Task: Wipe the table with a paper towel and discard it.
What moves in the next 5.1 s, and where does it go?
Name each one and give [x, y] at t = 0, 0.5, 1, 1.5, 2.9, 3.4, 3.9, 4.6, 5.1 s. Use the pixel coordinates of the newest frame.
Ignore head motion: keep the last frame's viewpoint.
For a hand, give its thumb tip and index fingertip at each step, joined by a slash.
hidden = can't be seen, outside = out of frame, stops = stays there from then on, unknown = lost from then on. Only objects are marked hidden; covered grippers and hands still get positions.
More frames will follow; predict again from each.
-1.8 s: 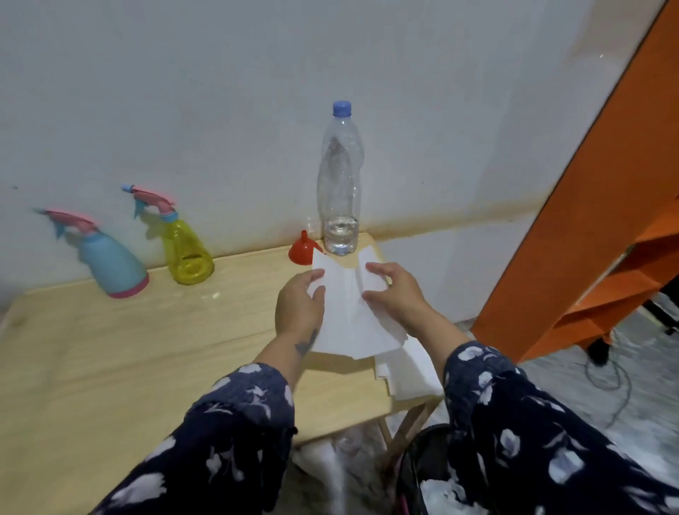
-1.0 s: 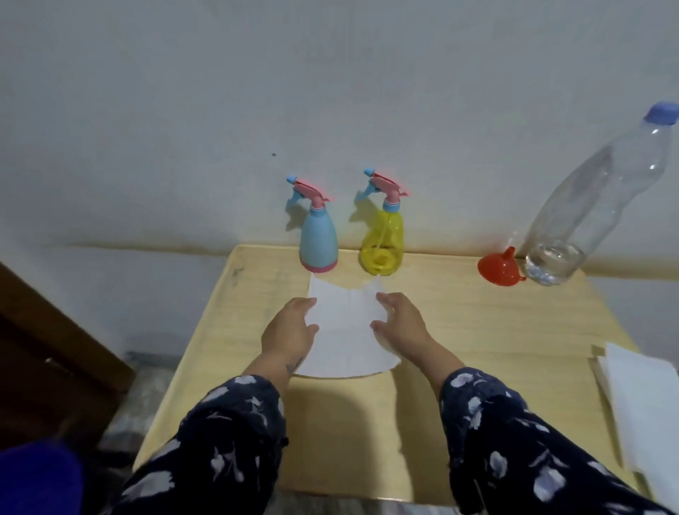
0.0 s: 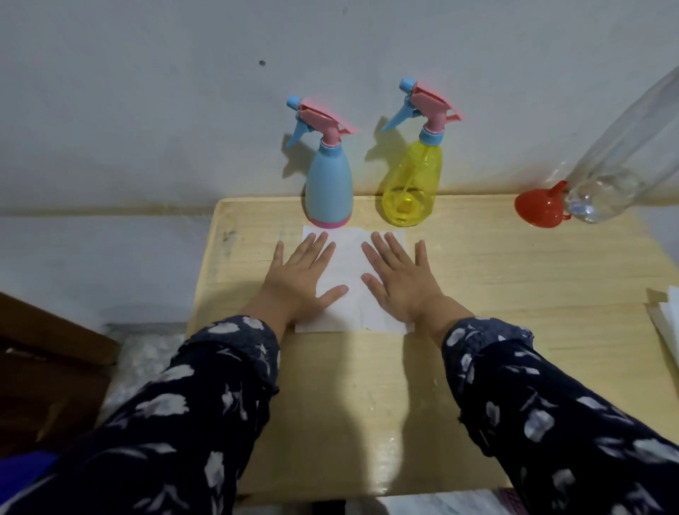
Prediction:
white paper towel: [350, 278] [355, 346] [366, 432] [376, 459] [452, 268] [431, 244] [427, 254] [468, 349] [463, 344]
left hand: [345, 283]/[332, 239] [344, 364]/[329, 305] [365, 489]/[333, 395] [362, 505]/[341, 429] [436, 284]/[425, 245] [426, 266]/[411, 235] [419, 276]/[405, 253] [469, 395]/[435, 336] [468, 379]/[425, 322]
right hand: [368, 273]/[366, 240] [369, 357]/[370, 304] [390, 474]/[386, 390] [424, 493]/[402, 422] [500, 278]/[477, 242] [452, 255]/[444, 228] [458, 262]/[440, 241] [507, 372]/[475, 336] [502, 358]/[469, 319]

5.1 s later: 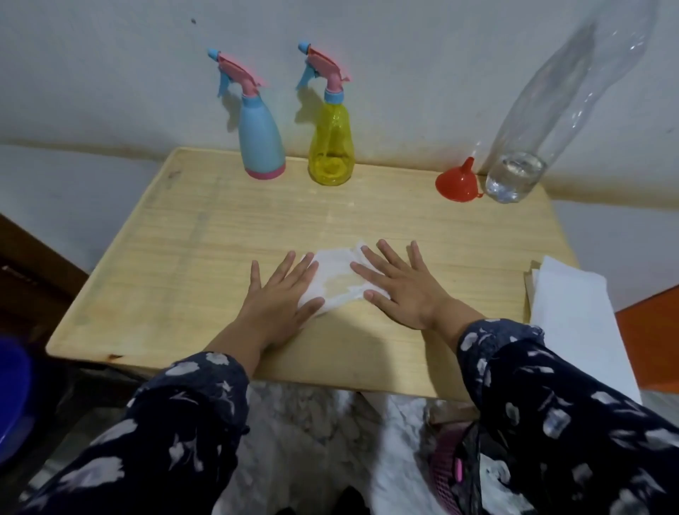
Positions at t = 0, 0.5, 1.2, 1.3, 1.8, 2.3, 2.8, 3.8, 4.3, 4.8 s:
white paper towel: [338, 276] [345, 305] [351, 363] [360, 345] [420, 236] [413, 200] [418, 204] [424, 335] [462, 418] outside
left hand: [325, 297]/[315, 257] [314, 323]/[325, 290] [313, 378]/[331, 339] [325, 363]/[341, 320] [391, 248]/[397, 219] [391, 204]/[392, 184] [401, 213]/[405, 197] [398, 347]/[408, 318] [444, 409]/[437, 404] [629, 502]/[639, 495]
right hand: [366, 290]/[354, 260] [375, 330]/[367, 295] [376, 411]/[380, 352] [383, 393]/[387, 333] [450, 255]/[443, 224] [434, 210]/[430, 194] [434, 214]/[424, 197] [450, 363]/[441, 328] [495, 439]/[477, 400] outside

